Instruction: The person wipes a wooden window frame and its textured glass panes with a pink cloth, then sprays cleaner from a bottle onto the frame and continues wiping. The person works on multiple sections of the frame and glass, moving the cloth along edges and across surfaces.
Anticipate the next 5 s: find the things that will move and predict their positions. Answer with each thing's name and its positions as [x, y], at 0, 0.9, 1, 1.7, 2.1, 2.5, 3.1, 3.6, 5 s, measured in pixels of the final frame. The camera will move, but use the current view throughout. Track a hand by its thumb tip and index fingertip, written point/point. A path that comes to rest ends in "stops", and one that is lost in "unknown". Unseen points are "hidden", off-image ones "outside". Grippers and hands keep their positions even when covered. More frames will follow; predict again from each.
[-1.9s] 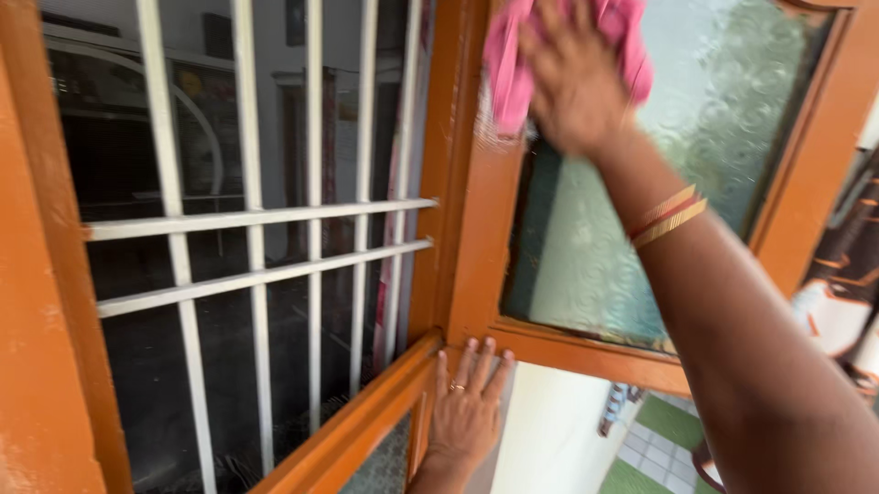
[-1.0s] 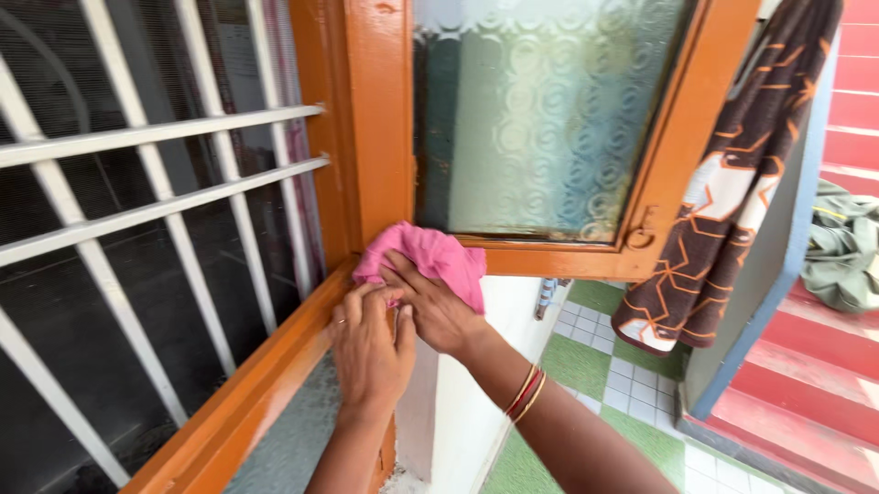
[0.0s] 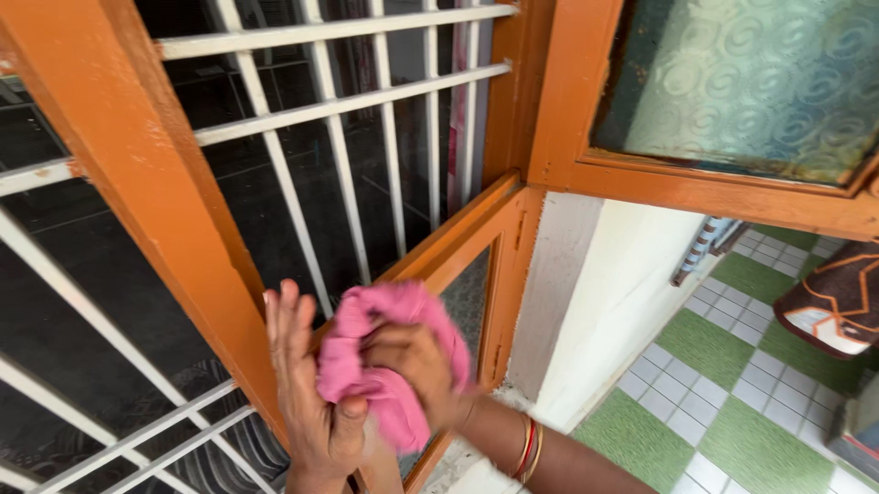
pink cloth: [389, 360] [395, 301] [421, 282] [512, 357] [481, 370] [582, 299] outside [847, 298] [681, 313]
small wooden window shutter with textured glass: [453, 322] [453, 322] [453, 322] [524, 328] [529, 323] [647, 327] [669, 379] [663, 342] [622, 344]
left hand: [348, 395]/[307, 298] [396, 383]/[344, 301] [415, 338]/[355, 284] [430, 304]/[380, 285] [438, 295]/[396, 275] [654, 370]/[582, 330] [871, 394]/outside [599, 284]/[588, 238] [673, 388]/[660, 325]
right hand: [380, 375]/[386, 330] [366, 359]/[355, 311] [397, 310]/[409, 259] [505, 351]/[494, 354] [475, 349]/[465, 354] [569, 335]/[535, 309] outside [783, 289]/[869, 263] [663, 324]/[699, 312]

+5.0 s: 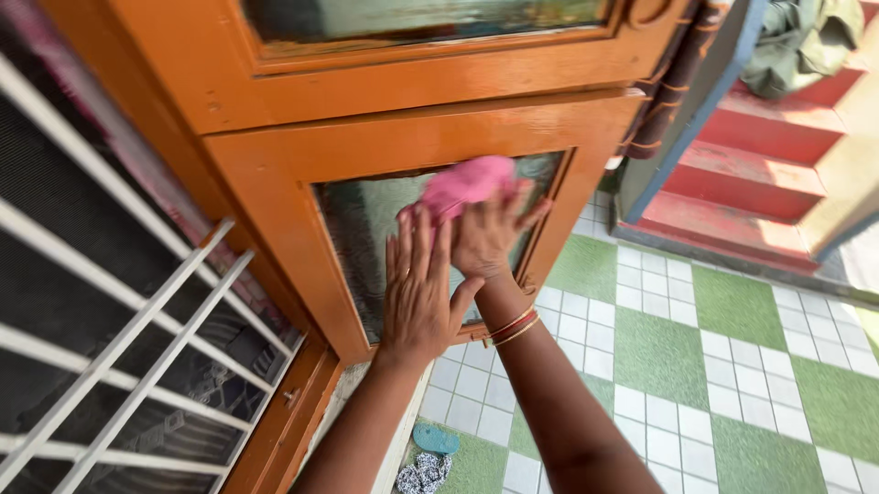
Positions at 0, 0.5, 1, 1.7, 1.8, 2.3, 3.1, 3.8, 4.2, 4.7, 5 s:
pink cloth: [467, 189] [600, 112] [550, 268] [546, 285] [545, 283] [533, 307] [508, 310] [387, 324] [421, 341] [385, 335] [391, 395]
small wooden window shutter with textured glass: [419, 254] [410, 228] [420, 209] stops
white metal window stay arm: [366, 384] [366, 384] [366, 384] [366, 384] [366, 384] [366, 384] [366, 384] [370, 373] [415, 360] [394, 357] [388, 354]
left hand: [478, 279]/[441, 218] [589, 263]/[583, 176] [543, 329]/[548, 265] [534, 288]/[523, 268] [530, 283]/[521, 270] [518, 277]/[512, 281] [450, 336]/[453, 339] [373, 388]/[365, 383] [418, 395]/[402, 384] [406, 401]/[422, 414] [397, 402]/[412, 420]
right hand: [455, 208]/[482, 180] [521, 198]/[570, 178] [495, 280]/[518, 268] [492, 287]/[507, 276] [502, 279]/[519, 271] [533, 287]/[534, 274] [486, 305]/[496, 302] [397, 328]/[395, 315] [432, 324]/[424, 312] [391, 305]/[388, 315] [390, 379]/[392, 385]

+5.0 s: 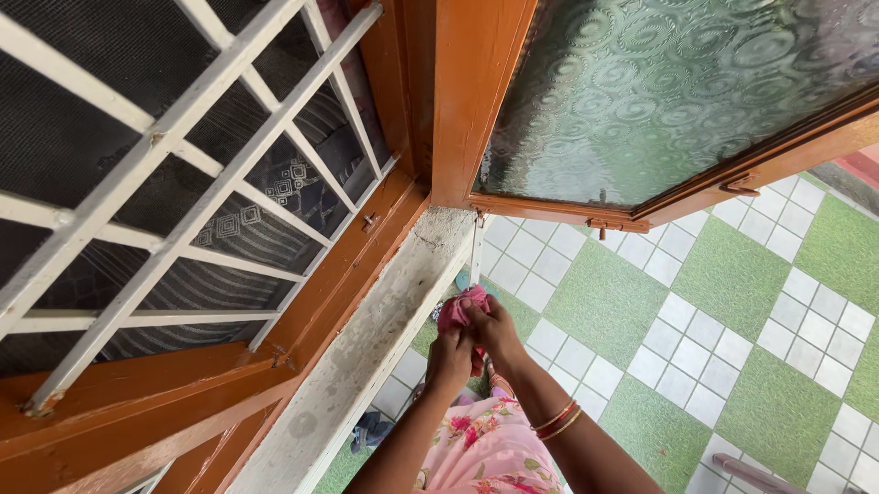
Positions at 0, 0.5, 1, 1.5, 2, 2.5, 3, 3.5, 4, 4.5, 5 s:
pink cloth: [464, 313] [464, 293] [473, 204] [466, 232] [622, 246] [620, 269] [591, 273] [609, 259] [590, 284] [523, 244] [501, 227]
white metal window stay arm: [477, 270] [463, 288] [501, 276] [543, 263] [543, 263] [518, 268] [520, 275] stops
left hand: [472, 323]/[482, 346] [455, 318]/[456, 344] [509, 351]/[511, 349] [484, 331]/[480, 316] [561, 269]/[547, 255] [545, 260]/[538, 264] [589, 287]/[572, 280] [577, 282]/[584, 272] [576, 290]/[568, 286] [530, 253]/[522, 242] [490, 235]/[494, 227]
right hand: [469, 297]/[467, 302] [465, 268]/[465, 272] [460, 224]/[468, 205] [468, 250]/[456, 234] [643, 257]/[635, 251] [640, 268]/[644, 260] [612, 273]/[615, 266] [599, 277]/[603, 255] [611, 288]/[610, 274] [535, 239]/[532, 237] [504, 221]/[514, 226]

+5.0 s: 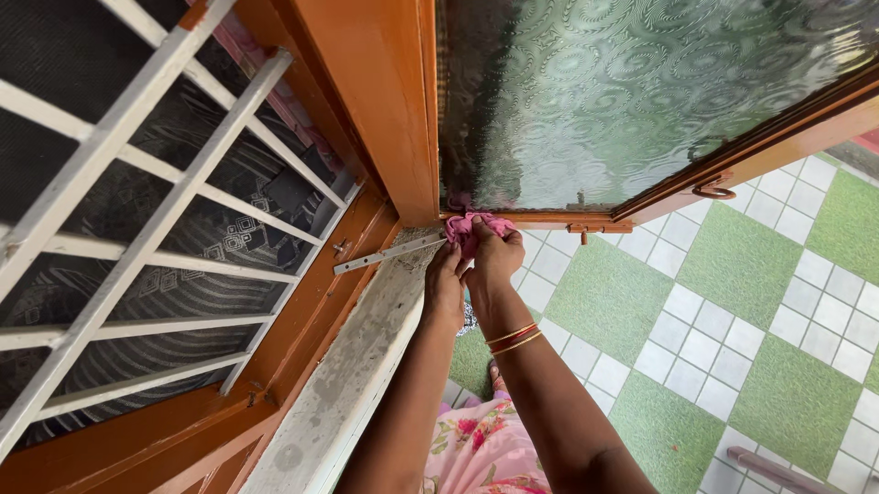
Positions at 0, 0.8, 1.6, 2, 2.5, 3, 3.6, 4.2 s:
pink cloth: [475, 231] [478, 253] [388, 268] [349, 218] [385, 235] [378, 54] outside outside
white metal window stay arm: [391, 252] [431, 268] [496, 281] stops
left hand: [461, 242]/[467, 232] [430, 289]/[421, 281] [365, 275]/[375, 264] [317, 233]/[326, 216] [362, 228]/[358, 219] [350, 108]/[338, 67] outside/[852, 158] [382, 37]/[363, 40]
right hand: [480, 224]/[491, 228] [493, 236]/[495, 230] [394, 254]/[387, 249] [367, 233]/[376, 221] [391, 238]/[401, 234] [398, 81]/[443, 79] [865, 139]/outside [471, 36]/outside

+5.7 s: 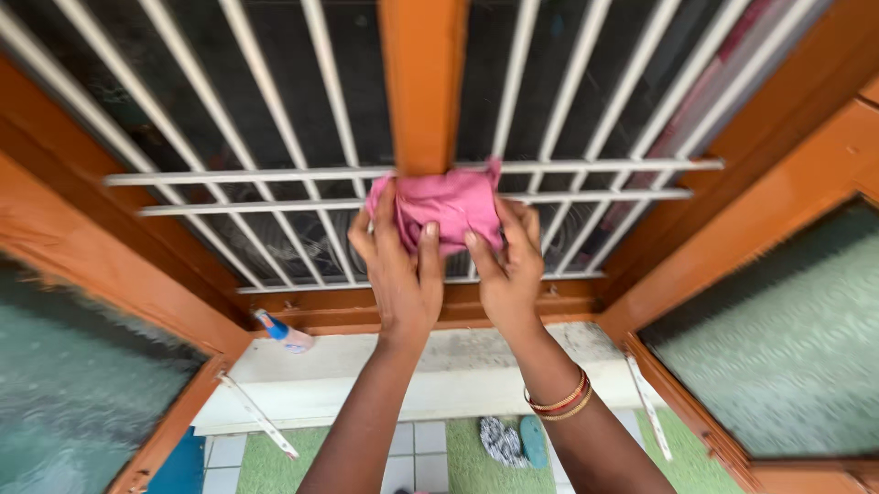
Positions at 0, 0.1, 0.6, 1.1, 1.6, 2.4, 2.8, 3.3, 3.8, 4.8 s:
pink cloth: [439, 209] [419, 204] [398, 274] [303, 399] [297, 384] outside hidden hidden hidden outside
spray bottle with blue trigger: [286, 333] [286, 333] [286, 333] [286, 333] [172, 304] hidden hidden hidden hidden hidden
left hand: [431, 236]/[392, 196] [412, 232]/[382, 189] [385, 278]/[382, 269] [279, 371]/[286, 373] [300, 357]/[281, 337] unknown
right hand: [467, 243]/[486, 208] [438, 231]/[461, 192] [401, 287]/[412, 266] [272, 352]/[291, 315] [288, 328]/[295, 304] unknown

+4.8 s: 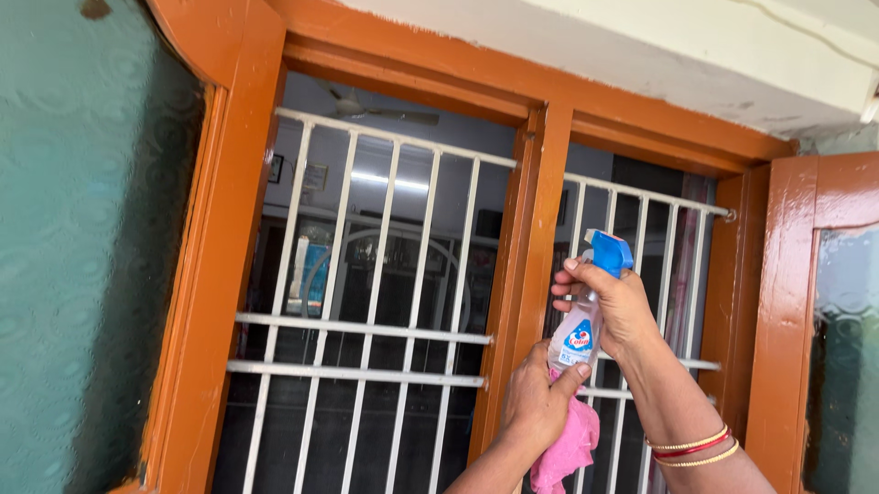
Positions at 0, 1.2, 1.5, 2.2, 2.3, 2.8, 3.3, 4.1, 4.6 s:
pink cloth: [566, 442] outside outside outside outside outside outside outside outside
spray bottle with blue trigger: [584, 316] outside outside outside outside outside outside outside outside
left hand: [586, 367]/[557, 343] outside outside outside outside outside outside outside outside
right hand: [573, 266]/[571, 269] outside outside outside outside outside outside outside outside

